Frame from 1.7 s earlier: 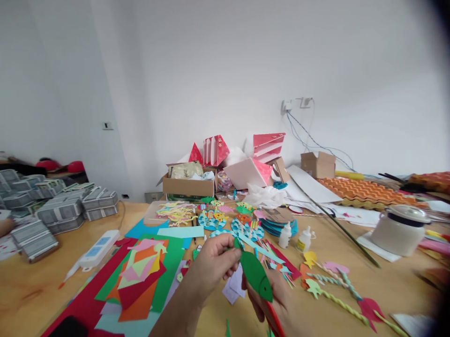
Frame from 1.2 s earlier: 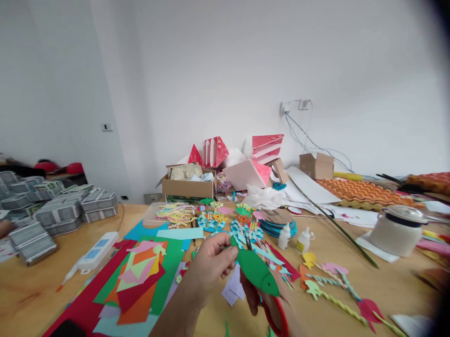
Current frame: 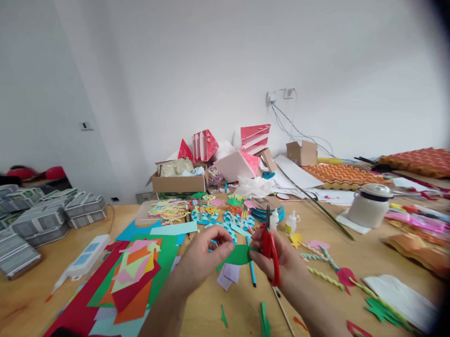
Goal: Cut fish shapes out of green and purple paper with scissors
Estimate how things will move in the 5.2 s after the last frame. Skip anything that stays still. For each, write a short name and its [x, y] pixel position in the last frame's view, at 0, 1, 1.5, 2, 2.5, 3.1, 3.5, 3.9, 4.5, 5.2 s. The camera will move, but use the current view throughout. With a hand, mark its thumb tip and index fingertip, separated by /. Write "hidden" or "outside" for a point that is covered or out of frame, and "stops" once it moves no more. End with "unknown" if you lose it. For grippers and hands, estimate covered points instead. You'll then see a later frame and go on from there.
green paper fish: [237, 255] [240, 247] [242, 247] [249, 262] [246, 235] [228, 234] [221, 234] [215, 236] [228, 232] [222, 234]
red-handled scissors: [271, 248] [271, 255] [262, 261] [281, 237] [288, 233] [268, 241] [262, 246] [255, 251] [263, 250] [252, 277]
left hand: [230, 241]/[231, 245] [238, 239]/[229, 246] [240, 240]/[234, 251] [247, 253]/[239, 259] [256, 249]/[247, 242] [241, 234]/[238, 244] [238, 236]/[236, 245] [231, 234]/[230, 244] [236, 237]/[234, 244] [232, 239]/[229, 245]
right hand: [248, 252]/[253, 243] [248, 253]/[253, 248] [234, 268]/[246, 257] [258, 242]/[263, 232] [261, 227]/[267, 222] [244, 237]/[251, 231] [237, 242]/[245, 235] [232, 247]/[239, 241] [237, 245]/[244, 240] [241, 259]/[232, 278]

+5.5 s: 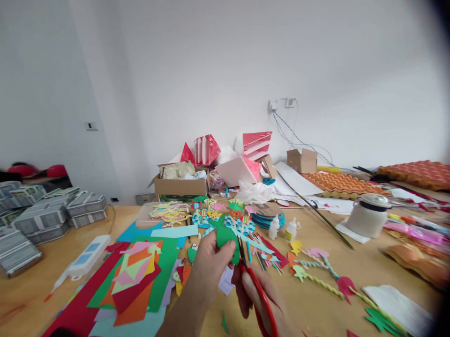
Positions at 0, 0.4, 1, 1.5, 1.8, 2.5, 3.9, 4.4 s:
green paper fish: [226, 238] [227, 237] [225, 234] [223, 233] [226, 234] [226, 238] [220, 235] [236, 241]
red-handled scissors: [255, 286] [254, 286] [253, 285] [252, 285] [269, 265] [265, 263] [255, 287] [279, 266]
left hand: [237, 242]/[235, 246] [237, 239]/[235, 246] [235, 235]/[233, 243] [234, 232]/[233, 239] [234, 235]/[234, 242] [239, 243]/[236, 252] [236, 239]/[238, 247] [251, 247]/[249, 260]
right hand: [240, 270]/[234, 291] [240, 269]/[233, 290] [238, 271]/[230, 288] [240, 272]/[231, 285] [243, 258]/[249, 254] [245, 254]/[245, 257] [240, 271]/[240, 291] [254, 260]/[260, 255]

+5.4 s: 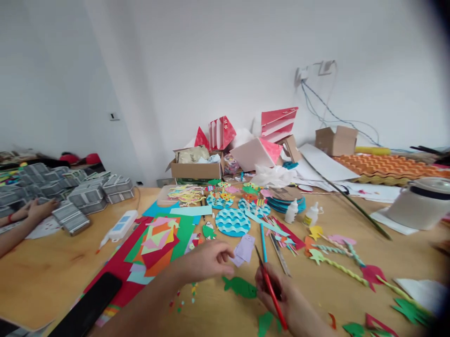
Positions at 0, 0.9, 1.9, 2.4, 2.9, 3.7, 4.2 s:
green paper fish: [240, 286] [207, 233] [204, 233] stops
red-handled scissors: [269, 286] [284, 274] [291, 271] [292, 269] [296, 267] [286, 233] [282, 232]
purple paper with fish drawing: [245, 248] [245, 248] [245, 248] [255, 248] [257, 241] hidden hidden
left hand: [233, 276]/[236, 264] [206, 224]/[204, 221] [252, 255]/[250, 243] [250, 243]/[247, 237] [233, 241]/[243, 233] [249, 219]/[242, 211] [254, 219]/[256, 215]
right hand: [257, 293]/[259, 287] [268, 269]/[274, 268] [277, 265]/[280, 268] [283, 265]/[283, 263] [287, 266]/[290, 268] [261, 232]/[269, 225] [260, 229]/[266, 222]

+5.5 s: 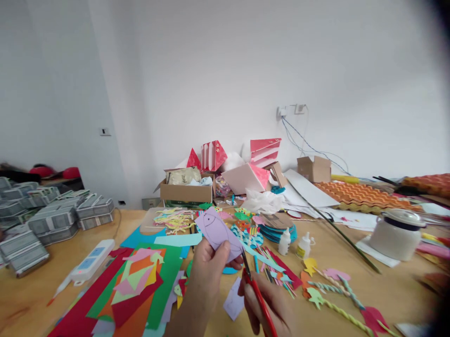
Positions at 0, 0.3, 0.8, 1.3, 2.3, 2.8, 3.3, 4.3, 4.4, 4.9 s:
left hand: [229, 241]/[233, 245] [231, 241]/[233, 246] [230, 240]/[234, 247] [229, 240]/[232, 244] [228, 240]/[231, 244] [229, 241]/[232, 245] [229, 241]/[232, 245] [235, 251]/[236, 254] stops
right hand: [242, 280]/[252, 311] [243, 279]/[252, 308] [244, 279]/[252, 309] [242, 282]/[251, 314] [241, 287]/[253, 318] [241, 285]/[249, 314] [242, 288]/[253, 316] [242, 285]/[254, 318] [241, 286]/[254, 317] [241, 288]/[261, 314]

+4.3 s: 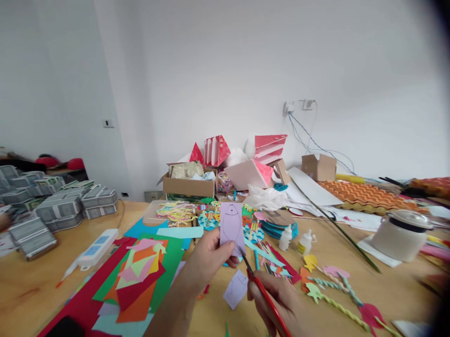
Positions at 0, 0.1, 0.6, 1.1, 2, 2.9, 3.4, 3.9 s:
purple paper with fish drawing: [231, 228] [231, 229] [232, 229] [235, 232] [235, 233] [234, 234] [236, 236] [236, 237]
left hand: [238, 244]/[239, 247] [238, 243]/[238, 248] [239, 243]/[237, 249] [240, 244]/[239, 249] [239, 245]/[238, 250] [238, 241]/[237, 242] [245, 243]/[245, 240] [245, 242]/[246, 245]
right hand: [244, 277]/[255, 308] [243, 278]/[255, 307] [243, 280]/[262, 305] [245, 282]/[257, 307] [246, 283]/[258, 304] [244, 278]/[253, 305] [247, 275]/[246, 307] [248, 275]/[240, 301]

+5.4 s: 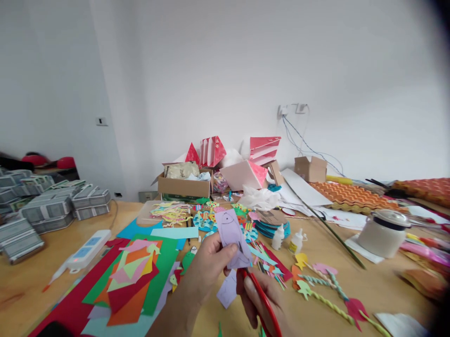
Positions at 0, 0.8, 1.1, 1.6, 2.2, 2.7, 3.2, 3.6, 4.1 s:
right hand: [241, 274]/[241, 300] [243, 271]/[237, 293] [244, 271]/[237, 292] [244, 270]/[241, 295] [241, 272]/[237, 297] [242, 274]/[235, 297] [242, 274]/[240, 302] [242, 271]/[240, 300] [242, 272]/[233, 292]

